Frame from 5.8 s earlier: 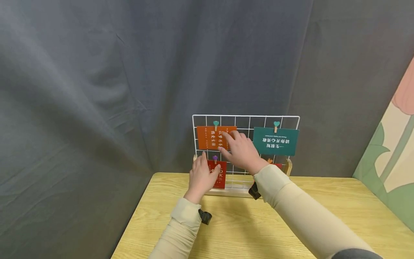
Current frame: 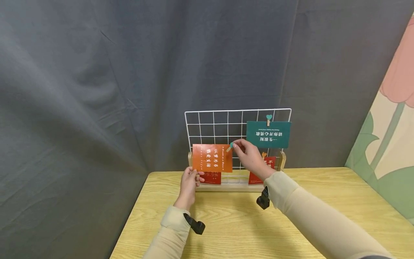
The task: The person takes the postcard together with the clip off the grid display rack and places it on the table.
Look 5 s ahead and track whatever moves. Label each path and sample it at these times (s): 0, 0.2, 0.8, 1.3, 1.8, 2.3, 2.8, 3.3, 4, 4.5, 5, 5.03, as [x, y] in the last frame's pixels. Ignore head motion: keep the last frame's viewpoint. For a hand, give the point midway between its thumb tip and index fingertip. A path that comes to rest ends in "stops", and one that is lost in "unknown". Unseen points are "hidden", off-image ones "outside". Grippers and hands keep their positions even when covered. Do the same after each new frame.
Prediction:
orange postcard: [212, 158] [214, 160] [218, 165] [221, 173] [221, 182] [222, 190] [217, 197] [214, 204] [211, 208] [210, 209] stops
wooden clip with teal heart: [230, 147] [231, 149] [238, 157] [243, 170] [247, 179] [250, 186] [257, 196] [264, 202] [265, 205] stops
left hand: [201, 170] [202, 171] [206, 176] [207, 184] [207, 191] [208, 197] [203, 202] [200, 207] [196, 210] stops
right hand: [237, 145] [239, 147] [246, 156] [251, 168] [254, 178] [257, 186] [264, 196] [271, 200] [272, 203] stops

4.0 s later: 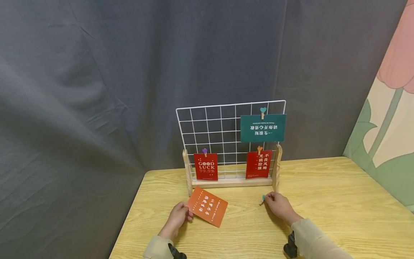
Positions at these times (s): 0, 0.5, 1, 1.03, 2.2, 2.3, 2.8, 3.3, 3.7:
orange postcard: [207, 206] [206, 207] [205, 208] [206, 210] [216, 216] stops
left hand: [193, 208] [192, 208] [191, 208] [191, 208] [223, 182] [225, 179] [233, 172] [239, 161] [243, 156]
right hand: [270, 198] [270, 199] [271, 199] [271, 199] [270, 174] [271, 170] [272, 154] [272, 140] [272, 130]

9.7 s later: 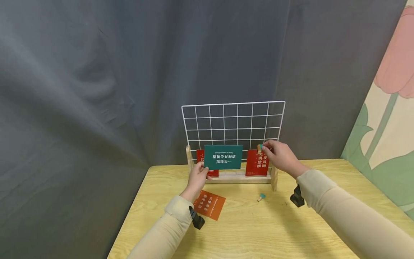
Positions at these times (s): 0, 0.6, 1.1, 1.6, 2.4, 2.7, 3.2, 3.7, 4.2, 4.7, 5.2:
teal postcard: [223, 157] [216, 164] [211, 170] [211, 174] [210, 181] [209, 183] [209, 186] [209, 188] [209, 191] [209, 194] [209, 195]
wooden clip with teal heart: [261, 149] [261, 156] [260, 159] [261, 163] [261, 171] [261, 174] [261, 177] [260, 181] [261, 186] [260, 189] [260, 192]
left hand: [213, 167] [207, 173] [202, 180] [202, 183] [201, 189] [200, 190] [199, 193] [200, 196] [200, 198] [199, 200] [200, 203]
right hand: [267, 149] [267, 155] [268, 159] [268, 163] [266, 172] [267, 174] [267, 177] [266, 181] [266, 186] [267, 189] [266, 193]

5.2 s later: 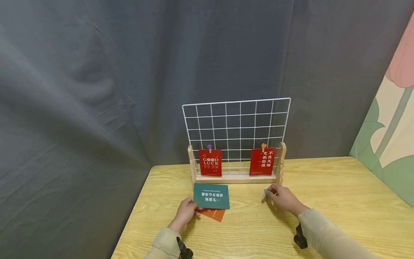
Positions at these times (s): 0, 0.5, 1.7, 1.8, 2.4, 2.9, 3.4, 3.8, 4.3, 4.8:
wooden clip with teal heart: [265, 194] [265, 195] [266, 199] [266, 199] [268, 200] stops
left hand: [202, 204] [202, 204] [203, 204] [203, 204] [202, 207] [200, 208] [199, 207] [199, 197] [204, 183] [202, 177]
right hand: [271, 194] [271, 196] [272, 199] [272, 199] [275, 200] [277, 199] [279, 196] [273, 189] [253, 175] [243, 171]

